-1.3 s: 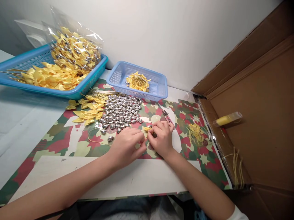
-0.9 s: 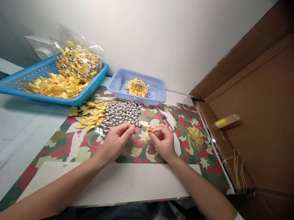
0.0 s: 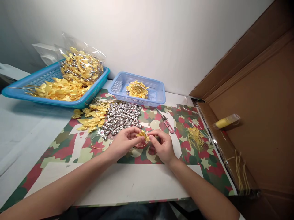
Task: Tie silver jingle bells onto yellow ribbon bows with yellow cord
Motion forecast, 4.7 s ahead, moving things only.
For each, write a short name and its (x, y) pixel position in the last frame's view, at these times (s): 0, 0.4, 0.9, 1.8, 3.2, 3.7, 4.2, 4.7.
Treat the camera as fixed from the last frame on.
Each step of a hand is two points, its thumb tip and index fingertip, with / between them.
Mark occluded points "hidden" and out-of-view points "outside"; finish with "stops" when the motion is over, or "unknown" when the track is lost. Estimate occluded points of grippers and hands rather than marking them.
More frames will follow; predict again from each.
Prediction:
pink thread snips: (167, 123) (167, 123) (167, 123) (157, 135) (156, 136) (156, 136) (156, 136) (158, 135)
left hand: (149, 137)/(144, 136) (146, 137)/(141, 136) (142, 135)/(139, 136) (139, 137)/(139, 138) stops
right hand: (151, 136)/(147, 137) (150, 140)/(151, 141) (152, 142)/(151, 145) (159, 137)/(163, 134) (158, 139)/(161, 137) (157, 139)/(161, 137) (156, 139)/(160, 138) (158, 138)/(163, 137)

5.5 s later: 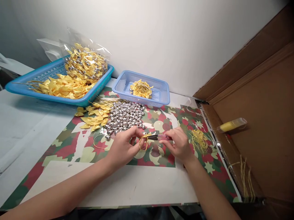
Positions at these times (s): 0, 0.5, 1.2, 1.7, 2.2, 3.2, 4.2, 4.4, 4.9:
yellow ribbon bow with bell: (146, 137) (146, 137) (146, 137) (146, 137) (145, 135) (146, 135) (144, 129) (147, 133) (153, 139)
pink thread snips: (160, 137) (162, 137) (160, 138) (160, 139) (166, 126) stops
left hand: (143, 139)/(142, 140) (144, 139)/(142, 140) (143, 139)/(142, 140) (143, 139)/(142, 140) (145, 134)/(139, 136) (144, 137)/(138, 139) (143, 129)/(136, 132) (145, 131)/(140, 136) (148, 142)/(148, 143)
right hand: (160, 140)/(164, 139) (163, 139)/(167, 137) (161, 141)/(165, 138) (161, 141)/(165, 140) (166, 127)/(169, 126) (149, 145)/(152, 157) (152, 144)/(154, 134) (150, 144)/(155, 142) (155, 142)/(156, 148)

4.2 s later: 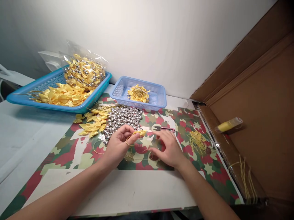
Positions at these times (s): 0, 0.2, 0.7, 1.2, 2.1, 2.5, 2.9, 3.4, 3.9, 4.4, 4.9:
yellow ribbon bow with bell: (141, 133) (144, 137) (150, 142) (150, 143) (150, 142) (152, 145) (148, 143) (148, 141) (148, 144) stops
left hand: (140, 133)/(133, 136) (142, 135)/(137, 140) (146, 145)/(145, 146) (145, 146)/(145, 149) (149, 144)/(146, 143) (146, 149)/(149, 147) (145, 148)/(144, 143) (145, 144)/(142, 145) (145, 146)/(146, 148) (148, 145)/(146, 143) (147, 144)/(146, 145)
right hand: (150, 148)/(152, 137) (148, 148)/(153, 145) (153, 146)/(154, 152) (152, 146)/(154, 154) (154, 144)/(155, 142) (154, 142)/(150, 140) (152, 145)/(146, 141) (150, 148)/(153, 151) (152, 146)/(152, 154) (152, 145)/(155, 152) (152, 146)/(154, 151)

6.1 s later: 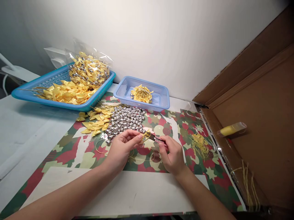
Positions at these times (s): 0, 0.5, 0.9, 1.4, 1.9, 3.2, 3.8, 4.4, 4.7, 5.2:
yellow ribbon bow with bell: (146, 136) (146, 138) (146, 138) (146, 135) (150, 139) (153, 156) (148, 142) (147, 143) (146, 143) (142, 137)
pink thread snips: (157, 139) (154, 139) (154, 140) (166, 136) (177, 150) (176, 136) (163, 145) (160, 144) (160, 145) (168, 133)
left hand: (144, 135)/(139, 136) (147, 137)/(141, 138) (147, 137)/(141, 138) (143, 134)/(142, 134) (149, 142)/(146, 140) (157, 158)/(159, 155) (152, 147)/(152, 139) (151, 146)/(150, 137) (151, 146)/(150, 138) (145, 138)/(143, 125)
right hand: (161, 143)/(157, 141) (159, 144)/(154, 143) (158, 144)/(154, 145) (169, 139)/(167, 142) (152, 156)/(170, 153) (157, 141)/(166, 144) (158, 149)/(163, 150) (158, 147)/(163, 151) (158, 147)/(162, 151) (165, 135)/(167, 137)

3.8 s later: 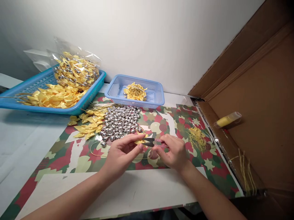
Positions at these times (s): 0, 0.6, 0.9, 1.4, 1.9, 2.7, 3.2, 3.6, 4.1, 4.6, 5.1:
yellow ribbon bow with bell: (142, 141) (141, 141) (141, 142) (137, 136) (148, 116) hidden hidden hidden hidden hidden hidden
pink thread snips: (155, 142) (152, 142) (152, 143) (162, 129) (164, 130) (165, 132) stops
thin yellow cord: (141, 159) (141, 159) (141, 159) (141, 159) (141, 159) (137, 161) (135, 144) (127, 151) (127, 149) (134, 157) (133, 153)
left hand: (146, 145)/(146, 137) (146, 144)/(145, 136) (145, 144)/(145, 136) (140, 137)/(137, 123) (146, 117)/(150, 116) (134, 147)/(136, 149) (140, 142)/(138, 149) (136, 143)/(128, 153) (131, 137)/(132, 142) (141, 153)/(137, 160) (136, 147)/(134, 152)
right hand: (154, 146)/(159, 147) (154, 145)/(159, 148) (154, 145)/(158, 148) (161, 132)/(164, 133) (162, 130)/(164, 129) (148, 143)/(149, 148) (140, 134)/(142, 141) (142, 141)/(138, 134) (140, 148)/(138, 151) (140, 147)/(138, 149) (135, 150)/(138, 152)

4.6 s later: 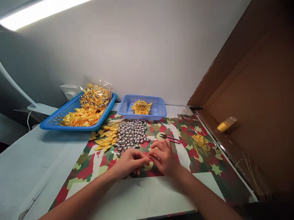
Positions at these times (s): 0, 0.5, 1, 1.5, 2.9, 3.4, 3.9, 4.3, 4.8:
left hand: (152, 159)/(149, 166) (148, 153)/(146, 159) (146, 152)/(141, 163) (146, 154)/(141, 161) (146, 155)/(142, 160) (144, 147)/(137, 157) (143, 146)/(137, 157) (146, 148)/(140, 159) (141, 146)/(134, 157)
right hand: (151, 154)/(149, 156) (147, 156)/(150, 158) (149, 154)/(152, 157) (146, 158)/(151, 159) (146, 158)/(148, 160) (148, 157)/(152, 159) (151, 166)/(151, 156) (145, 156)/(146, 160) (153, 156)/(153, 163)

